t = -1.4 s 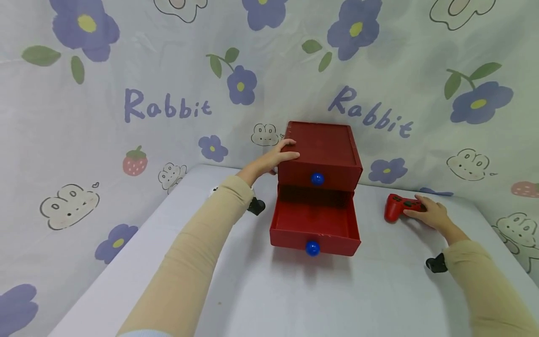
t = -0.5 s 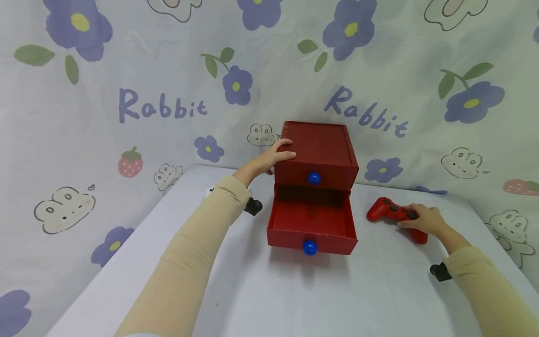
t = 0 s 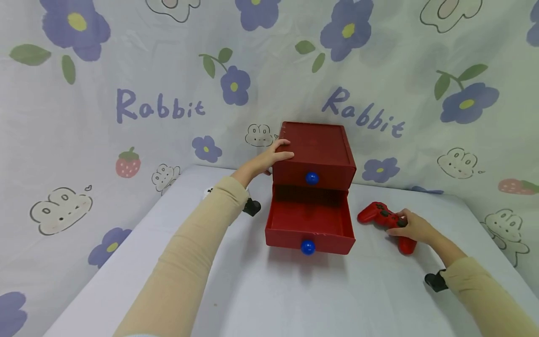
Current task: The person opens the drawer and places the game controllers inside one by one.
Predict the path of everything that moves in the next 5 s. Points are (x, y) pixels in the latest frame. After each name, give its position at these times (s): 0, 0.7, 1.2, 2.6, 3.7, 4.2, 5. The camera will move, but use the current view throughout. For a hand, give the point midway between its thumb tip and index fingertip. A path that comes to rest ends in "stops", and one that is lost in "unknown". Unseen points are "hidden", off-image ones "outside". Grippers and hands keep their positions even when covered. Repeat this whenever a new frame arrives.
red game controller: (388, 222) (389, 226) (396, 217) (389, 201) (350, 196) (334, 199) (317, 205)
right hand: (385, 226) (385, 230) (392, 220) (384, 203) (343, 197) (327, 201) (309, 207)

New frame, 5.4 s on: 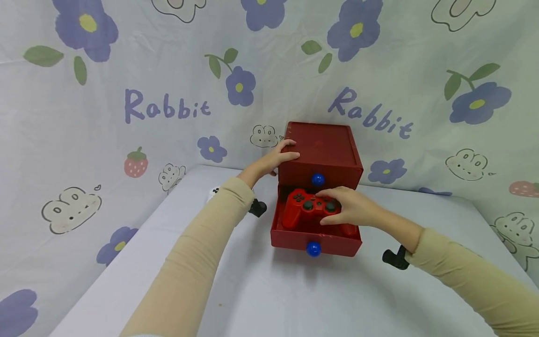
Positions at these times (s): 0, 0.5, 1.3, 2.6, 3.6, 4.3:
red drawer with blue knob: (315, 235) (315, 235) (315, 235) (315, 235) (315, 236) (315, 223)
right hand: (311, 210) (307, 215) (306, 218) (328, 226) (299, 256) (297, 241)

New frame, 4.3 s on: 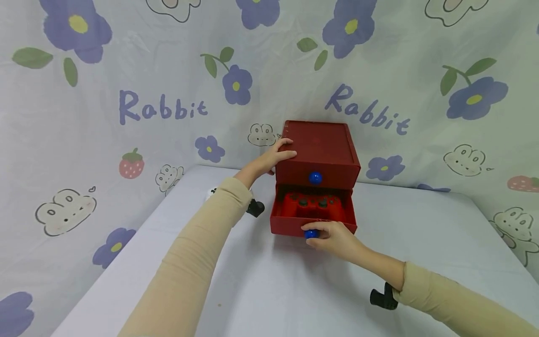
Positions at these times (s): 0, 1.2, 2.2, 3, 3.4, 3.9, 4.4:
red drawer with blue knob: (312, 221) (312, 196) stops
left hand: (285, 146) (285, 147) (285, 147) (285, 147) (285, 146) (274, 142) (261, 183)
right hand: (295, 240) (298, 202) (298, 198) (326, 151) stops

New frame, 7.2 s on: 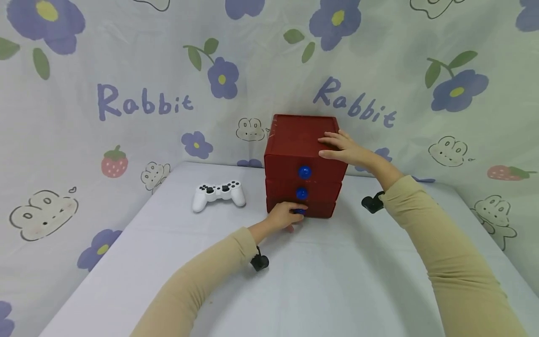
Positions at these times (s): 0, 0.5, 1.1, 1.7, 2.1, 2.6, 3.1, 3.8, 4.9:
red drawer with blue knob: (301, 209) (301, 208) (301, 214) (301, 221) (301, 226) (301, 232) (302, 237) (302, 244) (302, 244)
left hand: (297, 215) (296, 214) (296, 222) (295, 233) (295, 240) (295, 248) (295, 260) (297, 271) (261, 238)

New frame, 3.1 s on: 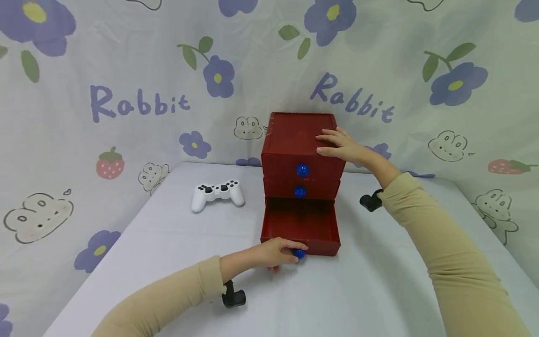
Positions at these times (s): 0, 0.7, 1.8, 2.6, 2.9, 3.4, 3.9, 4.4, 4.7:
left hand: (294, 259) (295, 270) (258, 238) (209, 175) (206, 181) (205, 191) stops

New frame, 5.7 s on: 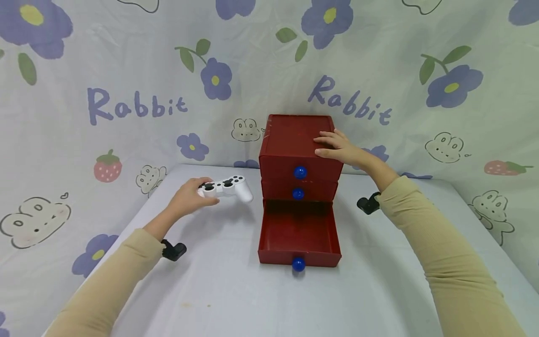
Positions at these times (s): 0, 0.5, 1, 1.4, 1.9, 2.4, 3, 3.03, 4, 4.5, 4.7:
white game controller: (221, 189) (231, 196) (247, 207) (258, 212) (274, 214) (286, 218) (295, 225) (295, 225) (302, 226) stops
left hand: (204, 192) (215, 201) (231, 209) (242, 215) (257, 215) (270, 218) (282, 224) stops

